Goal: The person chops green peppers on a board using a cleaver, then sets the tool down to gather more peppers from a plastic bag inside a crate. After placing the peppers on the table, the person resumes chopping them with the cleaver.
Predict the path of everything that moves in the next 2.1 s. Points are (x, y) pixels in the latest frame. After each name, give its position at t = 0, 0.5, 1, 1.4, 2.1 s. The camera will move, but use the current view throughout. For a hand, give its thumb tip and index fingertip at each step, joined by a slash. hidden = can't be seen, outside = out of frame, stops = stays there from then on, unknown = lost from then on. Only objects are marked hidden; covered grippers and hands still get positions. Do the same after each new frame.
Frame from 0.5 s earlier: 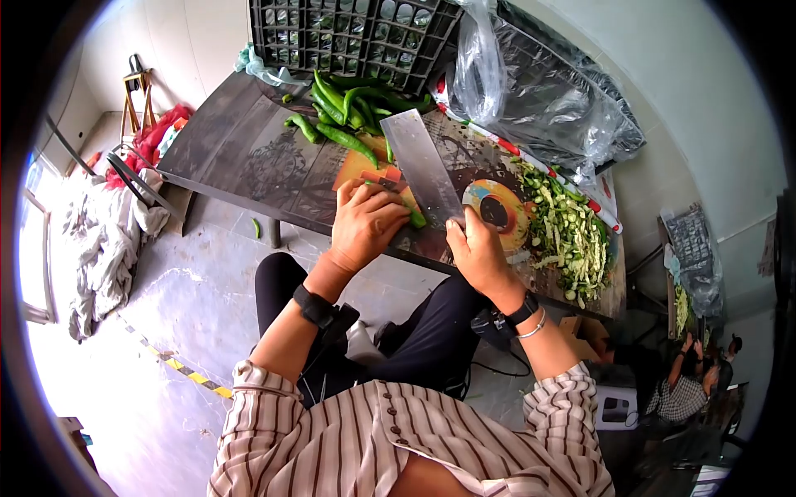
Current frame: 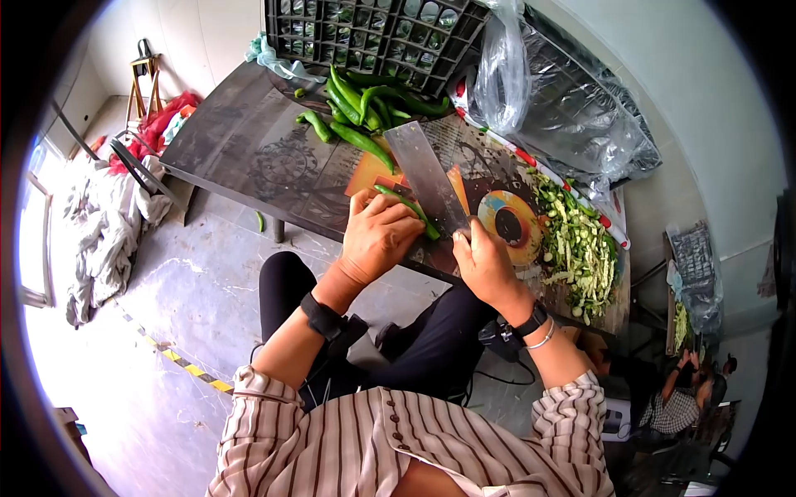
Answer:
steel cleaver: (428, 181) (414, 183) (406, 183) (401, 184) (399, 191)
left hand: (417, 230)/(419, 224) (415, 230)/(420, 222) (408, 223)/(412, 213) (399, 218)/(402, 208) (397, 217)/(401, 210)
right hand: (455, 232)/(466, 235) (451, 228)/(460, 224) (450, 223)/(458, 217) (447, 218)/(458, 216) (441, 217)/(447, 213)

